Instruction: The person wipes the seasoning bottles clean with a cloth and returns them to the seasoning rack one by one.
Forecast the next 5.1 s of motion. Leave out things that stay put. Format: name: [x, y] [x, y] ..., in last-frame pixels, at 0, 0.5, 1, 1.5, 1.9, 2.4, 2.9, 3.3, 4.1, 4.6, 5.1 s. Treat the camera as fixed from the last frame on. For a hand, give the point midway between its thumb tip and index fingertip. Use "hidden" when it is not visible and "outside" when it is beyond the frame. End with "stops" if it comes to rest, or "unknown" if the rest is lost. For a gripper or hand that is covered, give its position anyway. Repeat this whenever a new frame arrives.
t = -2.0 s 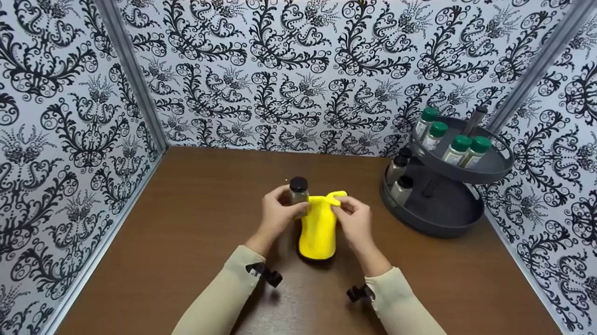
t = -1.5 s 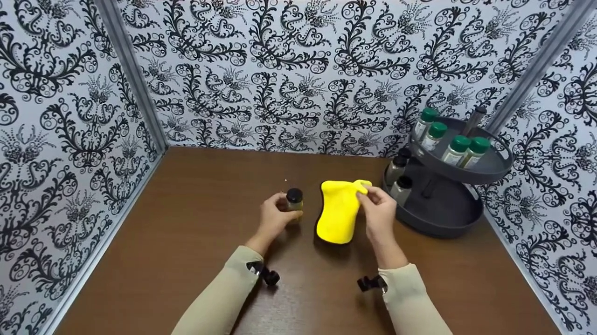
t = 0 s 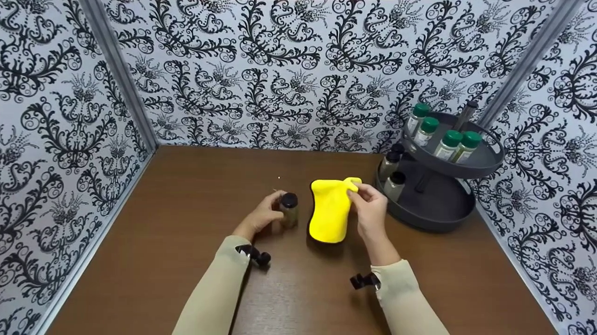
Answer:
black-capped seasoning bottle: [289, 210] [294, 210] [297, 197] [298, 188] [304, 190] [312, 201] [314, 204] [310, 199] [309, 196] [317, 205] [314, 201]
yellow cloth: [330, 210] [329, 212] [320, 218] [306, 227] [306, 228] [326, 217] [327, 214] [314, 226] [308, 229] [332, 209] [322, 222]
left hand: [292, 211] [297, 216] [304, 201] [305, 192] [310, 194] [320, 205] [321, 209] [316, 202] [316, 198] [324, 209] [322, 203]
right hand: [351, 190] [347, 192] [335, 197] [319, 205] [319, 206] [331, 198] [331, 196] [323, 203] [321, 204] [338, 193] [328, 198]

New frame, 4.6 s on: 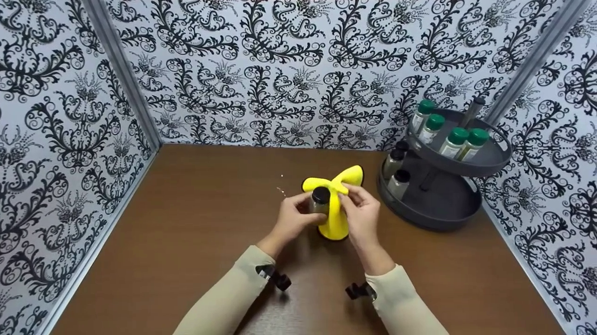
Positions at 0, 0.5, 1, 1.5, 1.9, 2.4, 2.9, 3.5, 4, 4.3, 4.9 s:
black-capped seasoning bottle: [320, 204] [317, 200] [311, 193] [314, 198] [315, 201] [317, 200] [316, 198] [296, 201] stops
yellow cloth: [335, 207] [325, 221] [308, 229] [315, 225] [327, 215] [324, 224] [319, 229] [335, 212] stops
left hand: [327, 208] [325, 202] [318, 194] [321, 200] [322, 204] [324, 203] [323, 201] [300, 205] [300, 208] [296, 205] [300, 211]
right hand: [341, 192] [331, 196] [323, 203] [327, 201] [337, 194] [331, 198] [330, 201] [355, 188] stops

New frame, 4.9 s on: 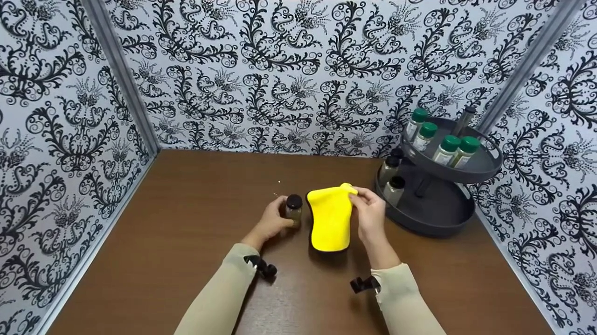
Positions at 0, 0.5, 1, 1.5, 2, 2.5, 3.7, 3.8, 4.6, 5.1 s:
black-capped seasoning bottle: [294, 210] [295, 210] [296, 201] [309, 205] [308, 202] [304, 194] [318, 212] [317, 210] [307, 199] [309, 200]
yellow cloth: [331, 218] [330, 217] [323, 219] [323, 215] [314, 226] [302, 234] [335, 212] [333, 213] [311, 231] [311, 232]
left hand: [297, 216] [299, 216] [304, 207] [315, 211] [315, 206] [311, 199] [324, 219] [324, 217] [315, 203] [317, 204]
right hand: [351, 194] [350, 194] [340, 198] [333, 198] [324, 204] [318, 209] [341, 195] [340, 195] [322, 207] [323, 207]

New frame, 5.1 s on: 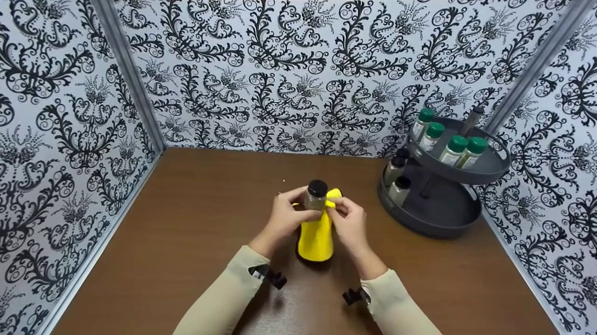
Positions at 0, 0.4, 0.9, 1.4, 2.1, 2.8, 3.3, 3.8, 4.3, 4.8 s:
black-capped seasoning bottle: [314, 199] [319, 204] [321, 208] [317, 202] [301, 192] [293, 204] [295, 207] [295, 208] [298, 208] [298, 195]
yellow cloth: [316, 232] [330, 219] [334, 212] [323, 225] [316, 227] [333, 215] [334, 215] [335, 214] [334, 215] [326, 220]
left hand: [322, 203] [325, 211] [328, 213] [325, 208] [308, 198] [297, 209] [296, 210] [294, 204] [302, 213] [304, 201]
right hand: [329, 206] [340, 199] [341, 197] [333, 203] [333, 206] [353, 195] [355, 194] [355, 194] [353, 194] [343, 200]

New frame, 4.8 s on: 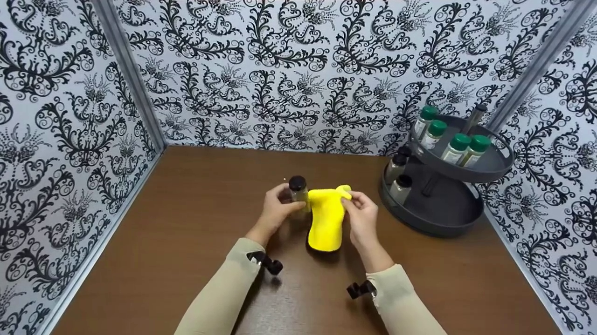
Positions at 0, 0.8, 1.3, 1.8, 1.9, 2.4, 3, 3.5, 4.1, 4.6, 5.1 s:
black-capped seasoning bottle: [298, 194] [312, 194] [319, 201] [322, 208] [322, 207] [316, 195] [321, 204] [325, 209] [322, 203] [323, 201] [324, 206]
yellow cloth: [326, 219] [314, 229] [325, 227] [335, 217] [333, 219] [313, 232] [330, 220] [339, 214] [324, 230] [321, 230] [337, 214]
left hand: [305, 199] [319, 199] [323, 205] [328, 213] [328, 211] [322, 200] [325, 209] stops
right hand: [344, 198] [330, 205] [334, 202] [342, 196] [340, 198] [326, 206] [340, 198] [346, 193] [333, 203] [333, 202] [346, 194]

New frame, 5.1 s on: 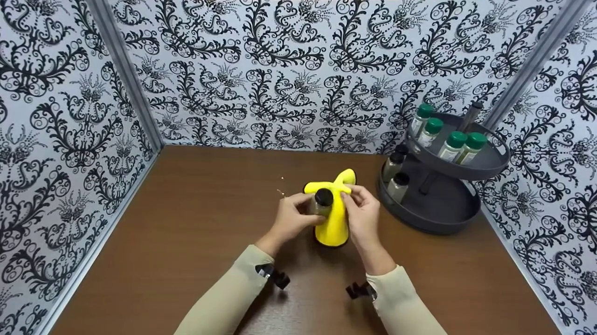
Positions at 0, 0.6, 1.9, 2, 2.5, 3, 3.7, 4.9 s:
black-capped seasoning bottle: [322, 205] [318, 198] [293, 202] [293, 203] [297, 205] [304, 201] [315, 200] [318, 204]
yellow cloth: [335, 212] [318, 230] [340, 209] [338, 209] [334, 212] [328, 217] [321, 227] [326, 226]
left hand: [327, 210] [323, 202] [295, 205] [293, 203] [300, 210] [311, 206] [321, 204] [325, 207]
right hand: [343, 192] [329, 202] [360, 188] [358, 188] [353, 191] [342, 196] [330, 201] [331, 201]

